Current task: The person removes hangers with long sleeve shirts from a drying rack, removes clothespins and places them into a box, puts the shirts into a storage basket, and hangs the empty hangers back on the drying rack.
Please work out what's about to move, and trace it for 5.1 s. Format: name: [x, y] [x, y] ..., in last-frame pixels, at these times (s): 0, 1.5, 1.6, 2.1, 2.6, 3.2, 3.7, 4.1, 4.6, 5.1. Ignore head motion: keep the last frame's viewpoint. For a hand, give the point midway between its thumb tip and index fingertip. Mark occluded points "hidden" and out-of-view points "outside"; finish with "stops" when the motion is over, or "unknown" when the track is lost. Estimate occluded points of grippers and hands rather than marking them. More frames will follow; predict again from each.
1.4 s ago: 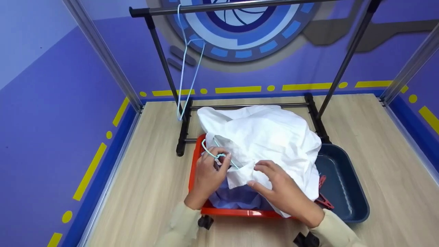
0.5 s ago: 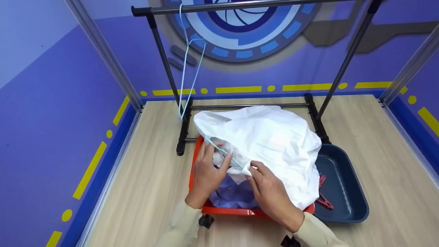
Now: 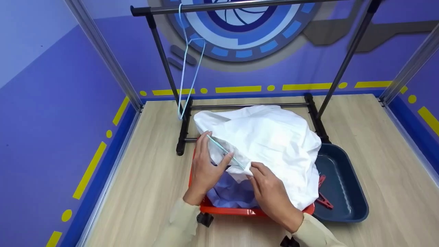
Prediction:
light blue wire hanger: [232, 157] [234, 162] [235, 161] [235, 158] [239, 157] [207, 143] [203, 148] [227, 147] [232, 146] [232, 146]
right hand: [248, 174] [263, 181] [265, 181] [274, 182] [274, 193] [292, 181] [305, 172] [301, 173] [279, 170] [287, 165]

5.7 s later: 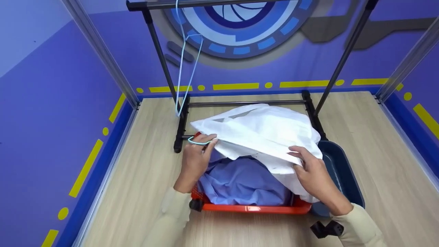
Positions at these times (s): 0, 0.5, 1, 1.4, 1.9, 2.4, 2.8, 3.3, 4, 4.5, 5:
white long-sleeve shirt: [266, 137] [267, 137] [267, 137] [267, 137] [266, 139] [265, 140] [265, 141] [265, 141] [265, 145] stops
light blue wire hanger: [237, 145] [241, 148] [243, 151] [242, 152] [242, 159] [240, 163] [237, 175] [235, 181] [247, 159] [262, 140] [251, 156]
left hand: [219, 141] [216, 141] [216, 142] [215, 141] [215, 146] [208, 148] [204, 149] [204, 149] [202, 145] [204, 141] [220, 146]
right hand: [294, 159] [290, 161] [290, 160] [284, 160] [281, 170] [279, 168] [275, 168] [272, 171] [263, 188] [263, 188] [275, 172]

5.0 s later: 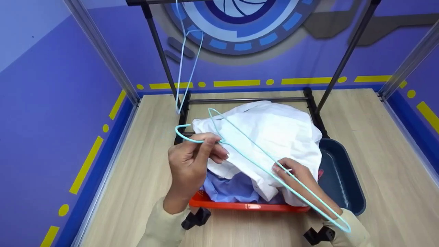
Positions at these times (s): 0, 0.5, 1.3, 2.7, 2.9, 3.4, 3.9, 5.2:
light blue wire hanger: [252, 154] [244, 151] [241, 145] [309, 86] [316, 79] [324, 62] [323, 53] [322, 51]
left hand: [221, 144] [226, 144] [229, 139] [223, 168] [222, 169] [217, 170] [214, 170] [216, 159]
right hand: [276, 170] [289, 169] [287, 181] [338, 141] [342, 135] [348, 119] [345, 105] [334, 96]

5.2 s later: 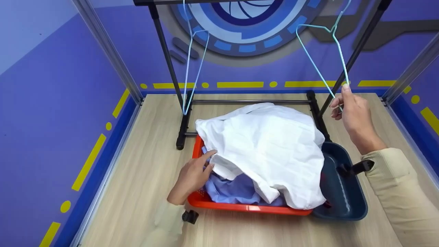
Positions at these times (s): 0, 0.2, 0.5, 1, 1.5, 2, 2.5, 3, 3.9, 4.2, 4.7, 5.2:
white long-sleeve shirt: [268, 149] [268, 149] [268, 148] [268, 147] [268, 146] [269, 146] [270, 143] [269, 137] [275, 140] [277, 140] [276, 144] [274, 143]
left hand: [218, 160] [218, 161] [218, 164] [219, 159] [223, 155] [223, 150] [228, 142] [231, 146] [271, 172] [263, 162] [256, 166] [253, 165]
right hand: [338, 99] [338, 98] [331, 111] [287, 168] [268, 193] [264, 187] [271, 178] [295, 162] [267, 162] [271, 161] [262, 172] [260, 177]

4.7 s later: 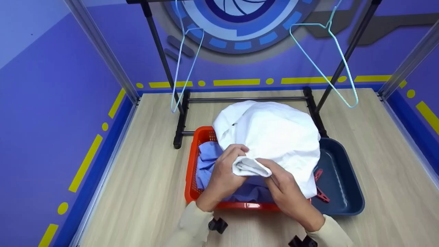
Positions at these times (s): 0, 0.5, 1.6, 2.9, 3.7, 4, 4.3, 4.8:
white long-sleeve shirt: [272, 141] [270, 139] [269, 140] [278, 136] [289, 141] [286, 146] [278, 146] [277, 151]
red plastic storage basket: [248, 182] [248, 182] [248, 182] [245, 171] [246, 161] [246, 161] [226, 159] [226, 159]
left hand: [252, 163] [250, 162] [254, 166] [258, 209] [261, 199] [259, 196] [241, 176] [259, 168]
right hand: [259, 169] [257, 174] [284, 148] [305, 135] [319, 133] [312, 137] [291, 143] [263, 163]

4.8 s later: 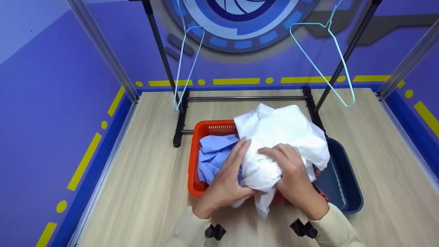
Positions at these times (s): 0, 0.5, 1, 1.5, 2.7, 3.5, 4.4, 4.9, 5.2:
white long-sleeve shirt: [278, 149] [277, 148] [273, 150] [276, 145] [277, 139] [284, 135] [276, 138] [264, 147] [261, 149]
red plastic storage basket: [226, 159] [226, 159] [226, 159] [226, 159] [226, 159] [248, 159] [245, 162] [232, 169] [235, 164]
left hand: [259, 166] [256, 164] [264, 168] [264, 175] [277, 173] [260, 183] [261, 184] [259, 189] [252, 172]
right hand: [263, 161] [276, 168] [282, 151] [289, 143] [283, 138] [301, 127] [292, 149] [290, 147] [284, 148]

